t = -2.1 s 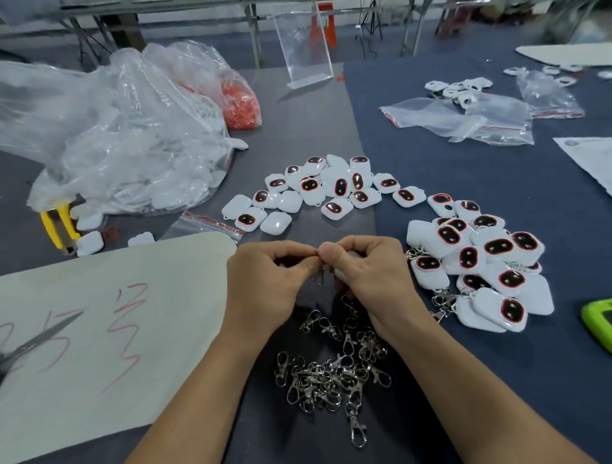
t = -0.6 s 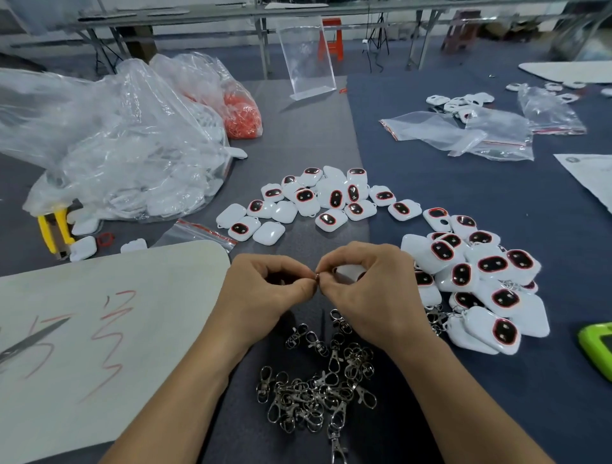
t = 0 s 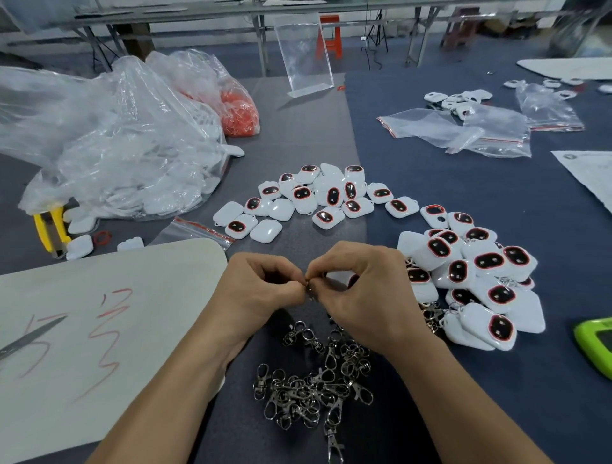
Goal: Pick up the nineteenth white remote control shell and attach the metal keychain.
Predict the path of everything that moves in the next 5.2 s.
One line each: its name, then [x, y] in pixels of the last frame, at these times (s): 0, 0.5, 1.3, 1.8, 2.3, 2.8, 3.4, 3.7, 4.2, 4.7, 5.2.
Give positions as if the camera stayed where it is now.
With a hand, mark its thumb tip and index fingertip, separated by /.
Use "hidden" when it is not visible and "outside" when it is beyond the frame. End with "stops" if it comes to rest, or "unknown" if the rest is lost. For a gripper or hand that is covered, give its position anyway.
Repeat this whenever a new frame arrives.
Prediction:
white remote shell with red-rimmed black face: [342, 279] [339, 270] [323, 274] [323, 278] [327, 273] [336, 270] [321, 272] [343, 284] [344, 280] [346, 278] [344, 283]
metal keychain clasp: [309, 288] [291, 285] [292, 288] [292, 289] [299, 280] [317, 276] [300, 291] [302, 281] [311, 272] [317, 289] [311, 293]
left hand: [302, 294]/[311, 288] [296, 288]/[295, 285] [302, 291]/[310, 285] [306, 290]/[307, 290] [308, 284]/[308, 281] [322, 274]/[318, 257] [333, 302]/[328, 307] [308, 271]/[312, 263] [309, 269]/[314, 263] [313, 288]/[318, 282] [303, 293]/[312, 287]
right hand: [312, 282]/[304, 280] [331, 275]/[323, 237] [316, 277]/[313, 260] [317, 277]/[309, 263] [323, 274]/[317, 260] [333, 268]/[322, 262] [321, 272]/[310, 258] [338, 261]/[332, 268] [311, 272]/[315, 273] [318, 273]/[313, 275] [312, 280]/[307, 278]

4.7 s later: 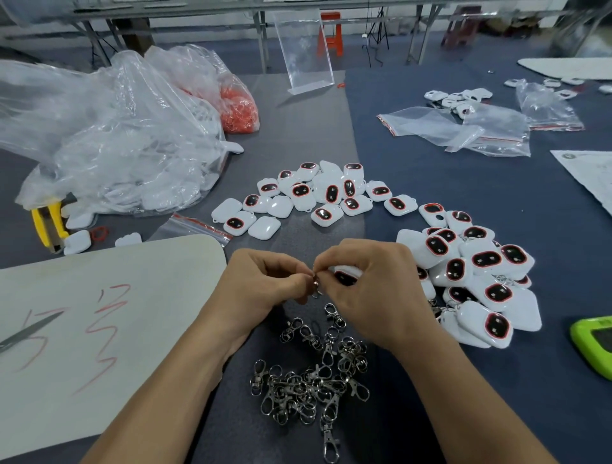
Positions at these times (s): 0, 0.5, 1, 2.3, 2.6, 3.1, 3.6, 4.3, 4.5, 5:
white remote shell with red-rimmed black face: [344, 276] [342, 280] [335, 258] [329, 266] [333, 266] [330, 268] [328, 258] stops
metal keychain clasp: [315, 286] [309, 290] [297, 286] [308, 274] [314, 272] [309, 297] [317, 278] [307, 264] [304, 273] [302, 259]
left hand: [311, 285]/[316, 280] [301, 290]/[310, 284] [313, 282]/[311, 279] [307, 276]/[313, 265] [316, 273]/[315, 254] [311, 284]/[310, 278] [322, 270]/[317, 263] [312, 266]/[317, 258] [307, 260]/[314, 254] [303, 259]/[309, 264]
right hand: [316, 271]/[311, 272] [310, 277]/[305, 275] [332, 267]/[331, 243] [331, 270]/[327, 255] [333, 269]/[324, 256] [332, 269]/[325, 255] [329, 263]/[322, 247] [329, 261]/[323, 244] [328, 257]/[325, 241] [330, 255]/[327, 237]

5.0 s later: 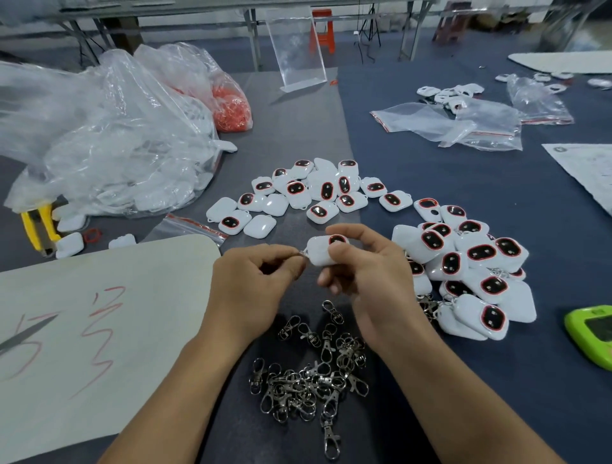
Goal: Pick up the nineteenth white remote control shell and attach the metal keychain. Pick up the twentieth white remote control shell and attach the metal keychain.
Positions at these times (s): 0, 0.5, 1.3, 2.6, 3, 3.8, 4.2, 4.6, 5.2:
white remote shell with red-rimmed black face: [326, 250] [326, 255] [333, 256] [351, 254] [381, 253] [439, 250] stops
metal keychain clasp: [299, 255] [302, 282] [320, 274] [339, 269] hidden hidden hidden hidden hidden
white remote shell with red-rimmed black face: [322, 212] [322, 212] [322, 212] [322, 212] [322, 212] [328, 235] [344, 251] [304, 292] [339, 272]
metal keychain clasp: hidden hidden hidden [334, 311] [334, 311] [282, 275] [284, 277] [283, 283] [299, 269]
left hand: [300, 256]/[306, 261] [314, 271]/[315, 273] [321, 271]/[322, 263] [320, 269]/[328, 254] [340, 318]/[348, 298] [293, 273]/[302, 261] [285, 269]/[295, 245] [277, 272]/[272, 246] [291, 268]/[300, 248]
right hand: [327, 252]/[324, 234] [327, 258]/[316, 242] [333, 258]/[318, 246] [359, 240]/[353, 238] [432, 237]/[427, 192] [326, 243]/[325, 228] [362, 237]/[340, 229] [291, 265]/[298, 274] [293, 274]/[302, 271]

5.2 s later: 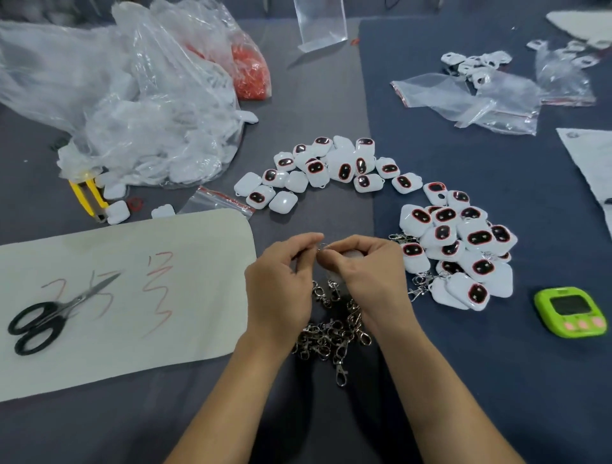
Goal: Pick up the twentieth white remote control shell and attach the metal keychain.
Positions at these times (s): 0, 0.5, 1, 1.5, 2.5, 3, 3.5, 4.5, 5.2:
white remote shell with red-rimmed black face: [352, 255] [361, 227] [362, 224] [365, 231] [347, 229] [345, 238] [360, 237] [357, 243] [361, 235]
metal keychain clasp: [318, 251] [333, 232] [334, 227] [336, 238] [326, 239] [325, 238] [335, 236] stops
left hand: [311, 249]/[320, 233] [328, 230]/[335, 225] [329, 225]/[334, 223] [330, 239]/[338, 235] [329, 247]/[336, 240] [329, 241]/[331, 237] [329, 233]/[334, 231] stops
right hand: [313, 254]/[320, 252] [334, 228]/[333, 224] [335, 224]/[335, 218] [336, 231]/[333, 228] [348, 233]/[339, 220] [349, 238]/[336, 228] [360, 222]/[353, 230] [337, 230]/[334, 230] [334, 233]/[333, 234]

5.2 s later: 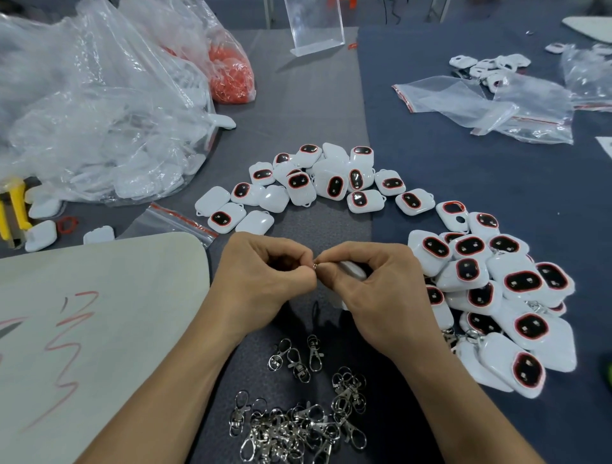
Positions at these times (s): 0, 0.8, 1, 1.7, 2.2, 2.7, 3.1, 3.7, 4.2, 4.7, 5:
white remote shell with red-rimmed black face: [352, 276] [333, 261] [332, 262] [331, 268] [345, 258] [339, 260] [347, 254] [349, 250] [351, 245] [334, 253] [352, 248]
metal keychain clasp: [316, 267] [303, 271] [303, 272] [298, 269] [321, 261] [315, 271] [322, 272] [327, 256] [325, 253] [329, 255] [332, 255]
left hand: [312, 274]/[317, 270] [308, 281]/[318, 270] [308, 279]/[321, 258] [310, 279]/[314, 270] [328, 267]/[326, 253] [316, 274]/[318, 271] [331, 267]/[336, 261] [332, 261]/[339, 255] [329, 258]/[328, 257] [317, 277]/[313, 286] [335, 258]/[339, 256]
right hand: [316, 268]/[314, 270] [339, 257]/[337, 246] [340, 259]/[335, 245] [340, 266]/[335, 257] [352, 259]/[343, 246] [347, 256]/[343, 245] [352, 257]/[348, 243] [353, 252]/[347, 239] [358, 243]/[352, 228] [334, 251]/[326, 239] [357, 246]/[349, 232]

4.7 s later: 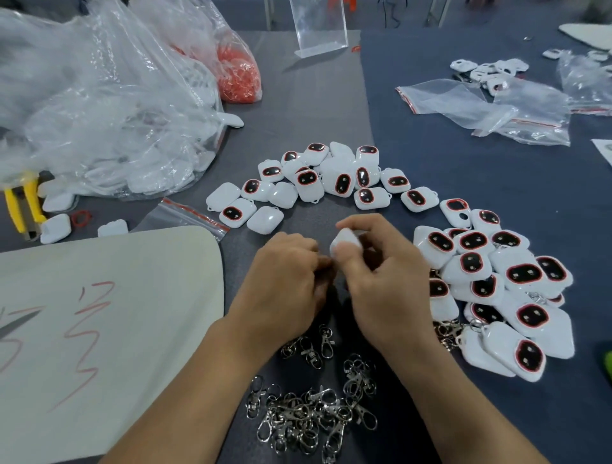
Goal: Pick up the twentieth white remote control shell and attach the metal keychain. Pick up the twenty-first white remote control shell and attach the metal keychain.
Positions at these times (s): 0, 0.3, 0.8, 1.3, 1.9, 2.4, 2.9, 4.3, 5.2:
white remote shell with red-rimmed black face: [346, 245] [362, 241] [361, 245] [354, 244] [346, 242] [405, 243] [460, 244] stops
metal keychain clasp: [340, 248] [342, 249] [340, 255] [334, 258] hidden hidden [435, 278] stops
white remote shell: [265, 220] [265, 220] [265, 220] [265, 220] [265, 220] [269, 218] [296, 223] [362, 245] [369, 251]
metal keychain clasp: hidden hidden hidden hidden hidden hidden hidden [318, 277] [326, 255]
left hand: [328, 269]/[323, 278] [346, 251]/[350, 249] [343, 262]/[345, 256] [337, 260]/[335, 267] [331, 263]/[322, 273] [284, 241]/[277, 210] [291, 217]/[301, 214] [313, 282]/[319, 268] [319, 260]/[320, 251]
right hand: [345, 243]/[338, 232] [366, 240]/[358, 227] [367, 238]/[359, 228] [363, 231]/[356, 221] [344, 238]/[341, 226] [457, 224]/[465, 190] [308, 267]/[306, 238] [336, 257]/[332, 253] [330, 266]/[325, 250]

